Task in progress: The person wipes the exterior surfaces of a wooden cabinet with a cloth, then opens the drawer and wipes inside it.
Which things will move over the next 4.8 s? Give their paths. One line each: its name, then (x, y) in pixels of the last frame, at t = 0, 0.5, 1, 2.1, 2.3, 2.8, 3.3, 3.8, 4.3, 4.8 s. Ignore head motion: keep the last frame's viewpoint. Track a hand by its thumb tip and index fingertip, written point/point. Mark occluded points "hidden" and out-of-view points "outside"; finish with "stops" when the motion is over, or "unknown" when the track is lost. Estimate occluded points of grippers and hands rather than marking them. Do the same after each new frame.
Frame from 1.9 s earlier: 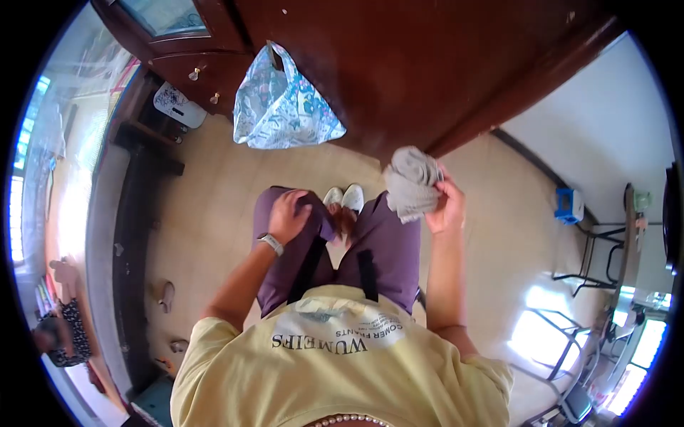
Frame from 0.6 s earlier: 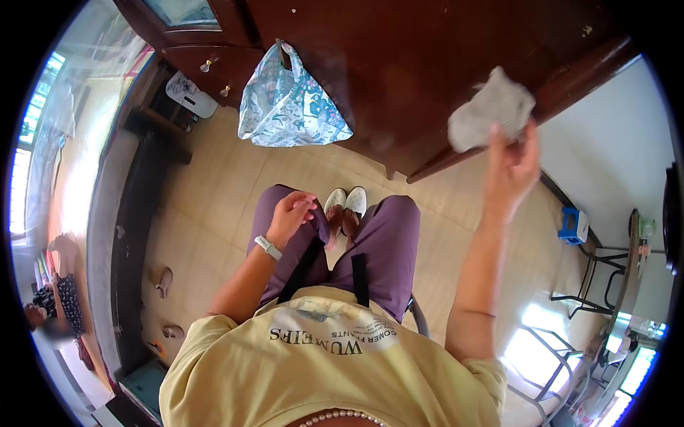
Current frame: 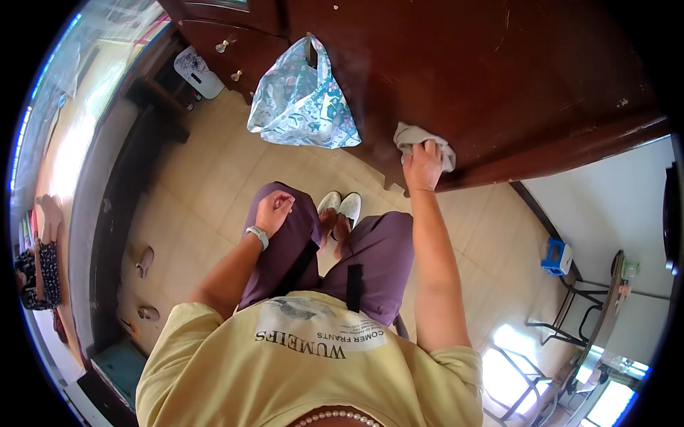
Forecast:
grey cleaning cloth: (423, 143) (430, 172) (568, 81) (429, 177) (440, 165) (455, 80) (404, 171) (411, 48) (367, 101) (360, 103)
right hand: (411, 155)/(415, 147) (440, 176)/(449, 175) (558, 96)/(570, 89) (438, 179)/(440, 174) (463, 163)/(460, 164) (435, 85)/(442, 85) (415, 171)/(418, 159) (409, 52)/(398, 25) (348, 99)/(350, 86) (369, 103)/(354, 96)

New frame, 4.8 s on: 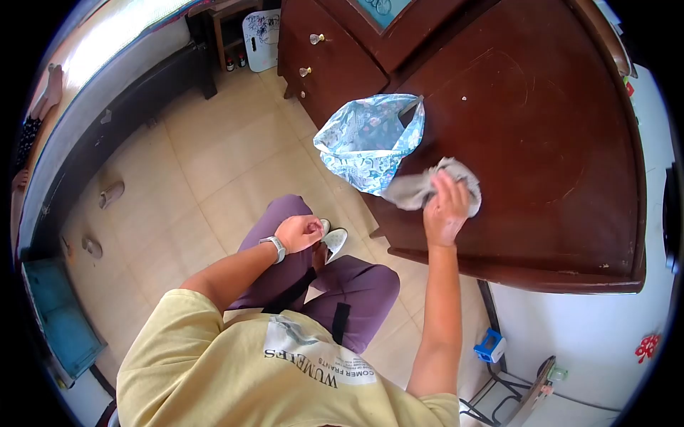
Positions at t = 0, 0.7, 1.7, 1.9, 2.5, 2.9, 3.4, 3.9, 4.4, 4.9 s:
grey cleaning cloth: (436, 186) (416, 235) (556, 288) (550, 278) (419, 284) (429, 247) (500, 234) (479, 275) (620, 261) (623, 246)
left hand: (320, 234)/(319, 232) (319, 232)/(318, 230) (334, 289)/(338, 284) (336, 277)/(338, 274) (325, 253)/(331, 252) (304, 219)/(307, 218) (307, 219)/(310, 219) (307, 221)/(309, 221) (309, 227)/(310, 224) (305, 247)/(310, 244)
right hand: (442, 189)/(436, 178) (418, 243)/(413, 232) (583, 286)/(602, 310) (560, 272)/(572, 291) (423, 281)/(424, 283) (449, 249)/(443, 239) (518, 245)/(514, 234) (486, 276)/(490, 272) (641, 263)/(652, 270) (641, 252)/(646, 256)

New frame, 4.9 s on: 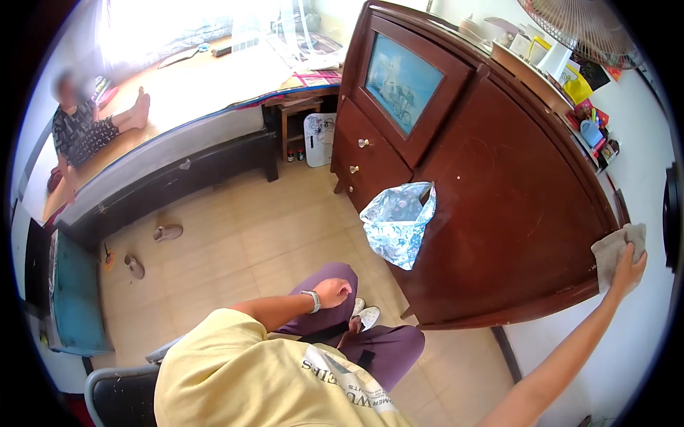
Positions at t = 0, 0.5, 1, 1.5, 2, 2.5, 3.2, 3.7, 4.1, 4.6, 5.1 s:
grey cleaning cloth: (617, 251) (613, 246) (611, 248) (611, 248) (612, 249) (612, 250) (622, 270) (512, 168) (395, 60) (402, 26) (404, 27)
black chair with grey metal armrests: (126, 393) (126, 393) (126, 393) (114, 413) (118, 411) (117, 413) (112, 386) (210, 341) (151, 386) (147, 394) (128, 377)
left hand: (345, 293)/(349, 292) (337, 301)/(341, 301) (337, 302)/(341, 302) (264, 319)/(264, 302) (271, 315)/(264, 309) (270, 316)/(263, 311) (269, 315)/(262, 308) (266, 308)/(261, 298) (265, 311)/(259, 303) (235, 332)/(231, 332) (214, 310)/(211, 312)
right hand: (633, 244)/(644, 247) (632, 243)/(642, 245) (630, 243)/(642, 247) (630, 243)/(641, 242) (631, 246)/(642, 246) (631, 244)/(642, 246) (639, 260)/(648, 262) (523, 161)/(533, 147) (404, 48)/(402, 37) (402, 15)/(410, 7) (391, 14)/(406, 15)

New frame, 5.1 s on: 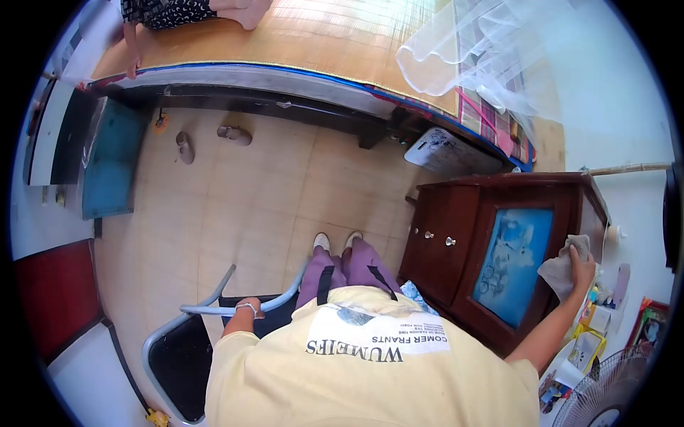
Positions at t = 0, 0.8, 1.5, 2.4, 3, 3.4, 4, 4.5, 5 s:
grey cleaning cloth: (562, 266) (570, 231) (570, 224) (569, 222) (511, 215) (468, 251) (446, 213) (417, 184) (394, 211)
black chair with grey metal armrests: (187, 352) (179, 328) (171, 256) (174, 209) (171, 184) (184, 168) (172, 191) (178, 187) (169, 169)
left hand: (262, 317)/(257, 309) (258, 300)/(253, 291) (274, 226)/(268, 225) (292, 174)/(284, 168) (360, 202)/(359, 196) (359, 208)/(359, 209) (345, 226)/(345, 227) (355, 201)/(353, 203) (356, 210)/(355, 212)
right hand: (573, 247)/(581, 249) (578, 218)/(590, 209) (579, 213)/(591, 205) (578, 216)/(591, 210) (521, 210)/(532, 207) (479, 246)/(487, 243) (448, 206)/(455, 203) (423, 178)/(429, 175) (415, 219)/(405, 210)

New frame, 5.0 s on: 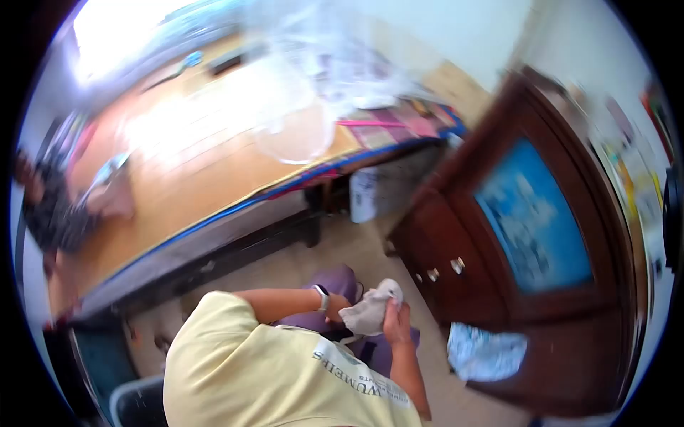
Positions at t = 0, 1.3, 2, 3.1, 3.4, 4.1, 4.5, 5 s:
grey cleaning cloth: (371, 307) (606, 258) hidden (592, 214) (592, 208) (507, 147) (451, 202) (542, 144)
black chair with grey metal armrests: (139, 404) hidden (158, 422) stops
left hand: (341, 324)/(342, 325) (542, 136)/(559, 111) (421, 283)/(441, 260) (398, 270)/(405, 265) (404, 275)/(408, 271) (384, 265)/(391, 263) (373, 274)/(379, 271) (386, 284)/(390, 282)
right hand: (399, 297)/(382, 295) (621, 249)/(637, 248) (607, 182)/(617, 198) (605, 181)/(613, 194) (604, 182)/(620, 188) (484, 140)/(494, 120) (446, 193)/(453, 182) (545, 137)/(555, 122)

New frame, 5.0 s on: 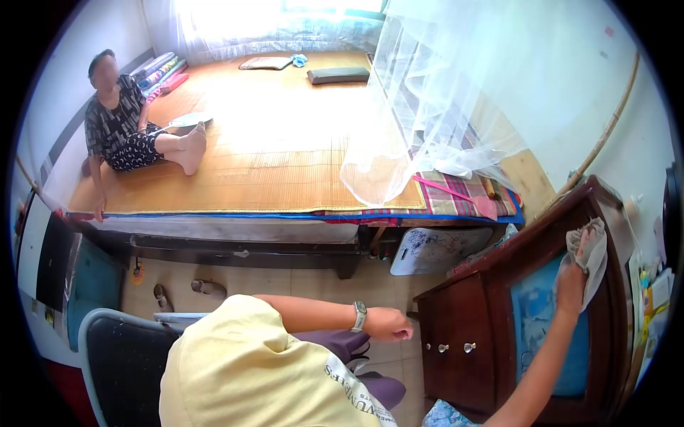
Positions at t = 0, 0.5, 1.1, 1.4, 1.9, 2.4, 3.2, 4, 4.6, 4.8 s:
grey cleaning cloth: (586, 257) (591, 377) (541, 410) (499, 392) (429, 337) (473, 302) (557, 376) (525, 387) (505, 393) (488, 375)
left hand: (404, 339)/(407, 338) (435, 355)/(438, 353) (420, 367)/(426, 366) (406, 366)/(411, 363) (420, 358)/(437, 330) (475, 294)/(481, 290) (553, 394)/(568, 383) unknown
right hand: (590, 251)/(603, 239) (598, 370)/(613, 361) (537, 405)/(559, 406) (489, 387)/(498, 385) (429, 344)/(438, 333) unknown

